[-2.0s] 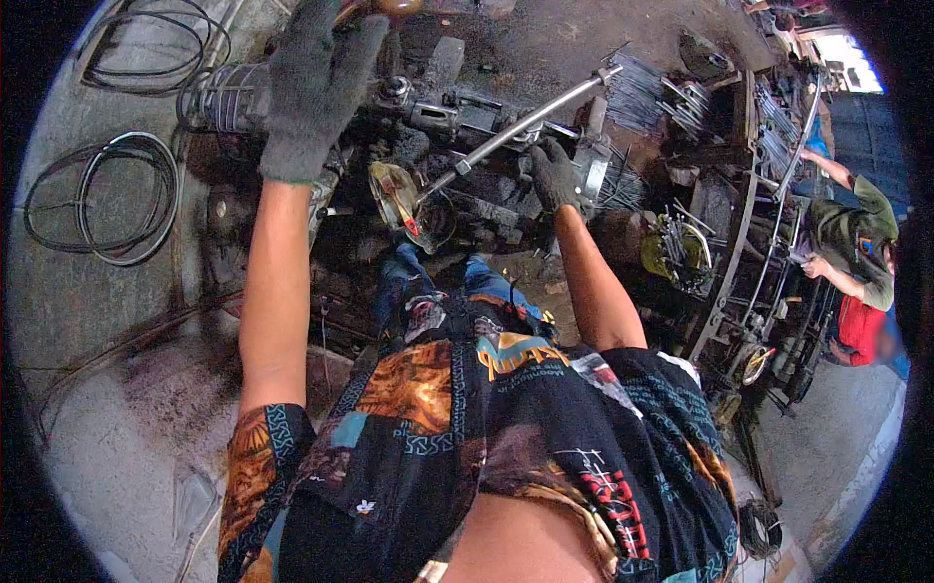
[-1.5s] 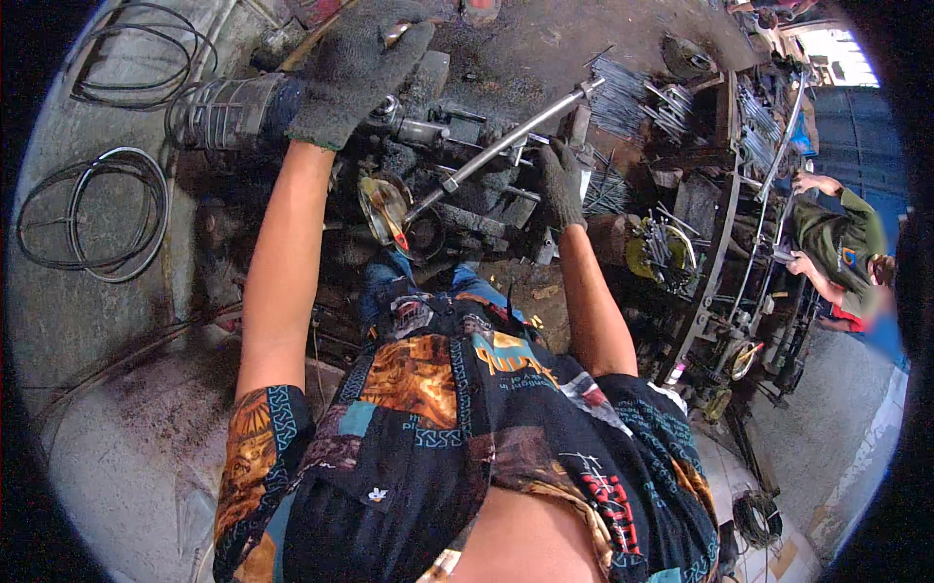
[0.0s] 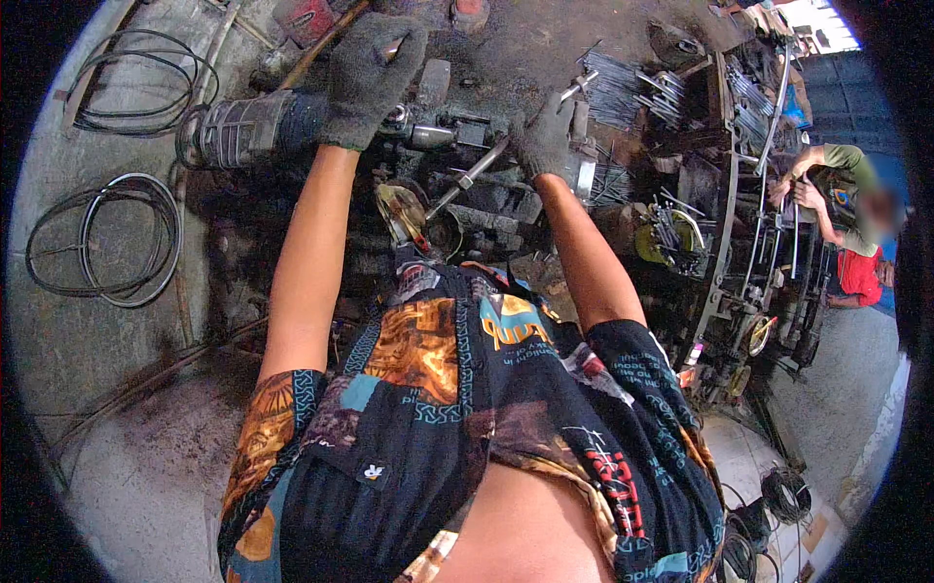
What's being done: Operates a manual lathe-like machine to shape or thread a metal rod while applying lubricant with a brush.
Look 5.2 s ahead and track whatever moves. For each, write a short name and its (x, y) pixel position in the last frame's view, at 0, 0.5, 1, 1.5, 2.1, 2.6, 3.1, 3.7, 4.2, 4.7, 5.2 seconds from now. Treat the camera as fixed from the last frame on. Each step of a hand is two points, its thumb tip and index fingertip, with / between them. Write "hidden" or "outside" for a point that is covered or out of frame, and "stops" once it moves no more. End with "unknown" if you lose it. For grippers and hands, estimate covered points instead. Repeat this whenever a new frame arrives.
machine lever with round wooden knob: (391, 58) (402, 55) (405, 53) (422, 56) (417, 58) (420, 58) (418, 57) stops
long steel handle bar: (511, 140) (521, 144) (533, 148) (529, 146) (527, 145) stops
left hand: (417, 39)/(413, 28) (431, 38)/(429, 26) (429, 34)/(426, 22) (451, 41)/(450, 28) (447, 44)/(445, 30) (449, 43)/(447, 31) (445, 41)/(442, 29) (442, 43)/(441, 32) (441, 44)/(441, 31) (440, 39)/(433, 27) (438, 39)/(432, 27)
right hand: (520, 116)/(554, 95) (528, 118)/(560, 104) (540, 124)/(569, 111) (534, 123)/(564, 111) (533, 122)/(557, 114) (530, 121)/(556, 110) stops

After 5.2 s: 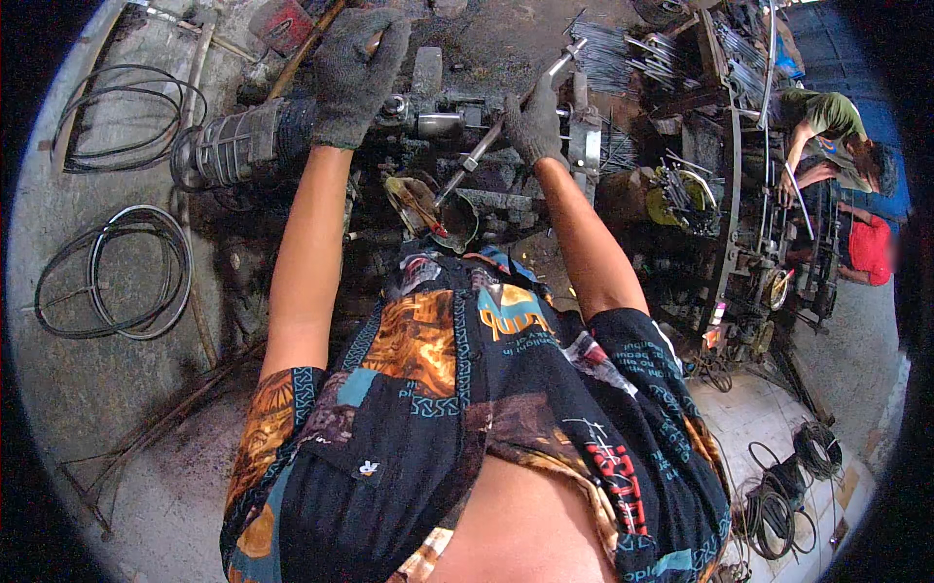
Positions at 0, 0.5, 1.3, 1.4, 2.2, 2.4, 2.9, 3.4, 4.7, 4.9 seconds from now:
machine lever with round wooden knob: (374, 51) (372, 52) (374, 52) (374, 52) (309, 108) (329, 149) (367, 136) (405, 127) (381, 119) (381, 119)
left hand: (396, 31)/(389, 21) (396, 31)/(389, 22) (396, 31)/(390, 21) (396, 32)/(390, 22) (288, 98)/(289, 96) (303, 176)/(304, 176) (374, 165)/(369, 161) (422, 129)/(426, 125) (389, 135)/(398, 136) (379, 133)/(390, 141)
right hand: (508, 95)/(536, 81) (510, 97)/(537, 80) (506, 97)/(535, 80) (505, 97)/(534, 81) (506, 90)/(537, 70) (511, 98)/(548, 71) (509, 95)/(547, 72) (521, 90)/(557, 73) (527, 97)/(540, 88) (527, 97)/(545, 85)

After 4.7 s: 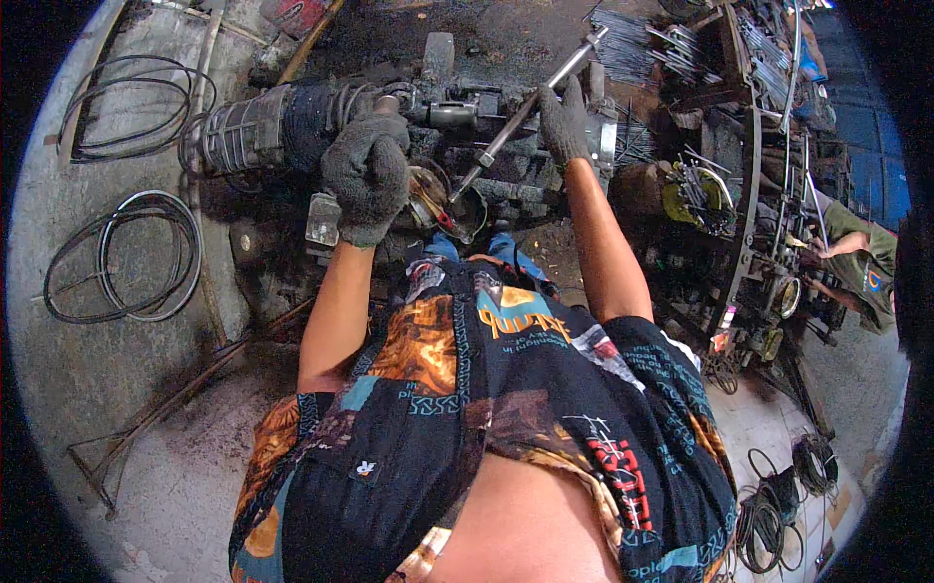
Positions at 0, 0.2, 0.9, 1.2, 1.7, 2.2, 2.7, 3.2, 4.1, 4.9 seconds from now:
machine lever with round wooden knob: (382, 117) (382, 117) (369, 123) (366, 123) (362, 125) (361, 126) (354, 128) stops
left hand: (390, 134)/(400, 134) (380, 133)/(392, 140) (365, 137)/(372, 132) (363, 139)/(366, 133) (355, 139)/(362, 136) (352, 141)/(359, 137) (345, 142)/(347, 138) (343, 140)/(347, 135) (335, 139)/(339, 136) (337, 136)/(340, 131)

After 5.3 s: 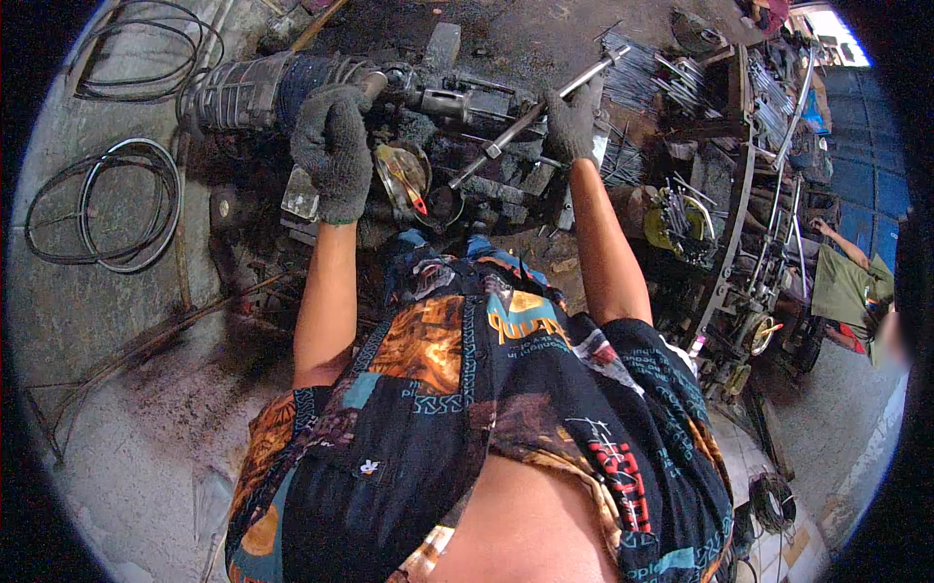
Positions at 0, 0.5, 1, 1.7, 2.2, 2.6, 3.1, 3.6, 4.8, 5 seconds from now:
machine lever with round wooden knob: (368, 90) (368, 89) (367, 90) (366, 88) (357, 93) (337, 70) (326, 16) (360, 67) (398, 23) (398, 23)
long steel handle bar: (539, 111) (539, 110) (542, 111) (542, 112) (548, 112) (554, 120) (554, 125) (554, 122) (570, 130) (570, 130)
left hand: (352, 97)/(356, 93) (349, 96)/(354, 93) (348, 98)/(354, 95) (343, 95)/(357, 96) (334, 102)/(343, 100) (306, 16)/(311, 31) outside (410, 39)/(418, 47) (364, 225)/(350, 214) (357, 236)/(340, 215)
right hand: (547, 95)/(568, 81) (545, 96)/(567, 80) (541, 95)/(586, 75) (542, 97)/(586, 74) (549, 97)/(588, 76) (561, 104)/(589, 86) (564, 100)/(590, 86) (576, 96)/(582, 88) (597, 156)/(596, 149) (588, 153)/(582, 149)

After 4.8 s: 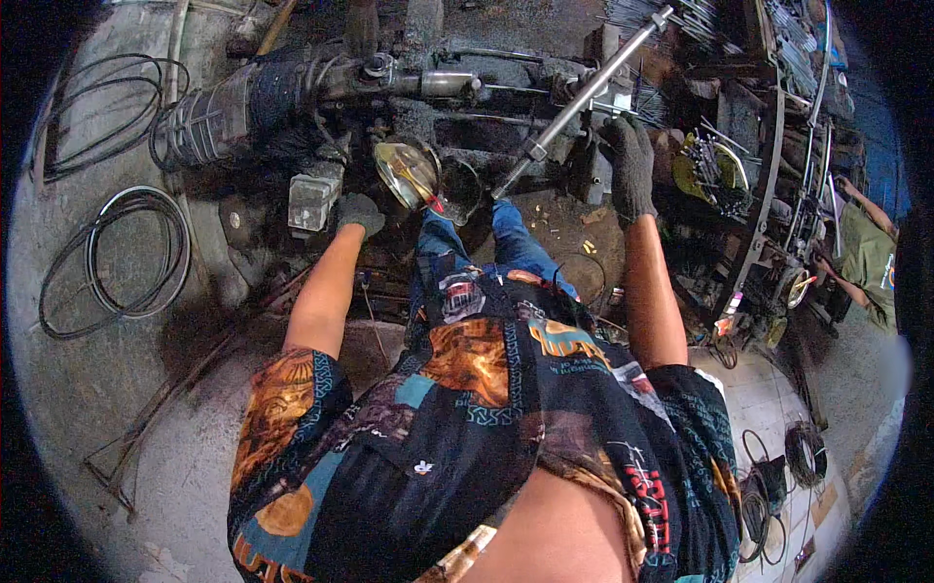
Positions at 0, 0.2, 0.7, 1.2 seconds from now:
left hand: (382, 219)/(366, 210) (378, 230)/(356, 211) (370, 250)/(355, 236) (387, 221)/(382, 218)
right hand: (620, 123)/(617, 113) (609, 122)/(602, 115) (610, 130)/(599, 126) (490, 143)/(504, 121)

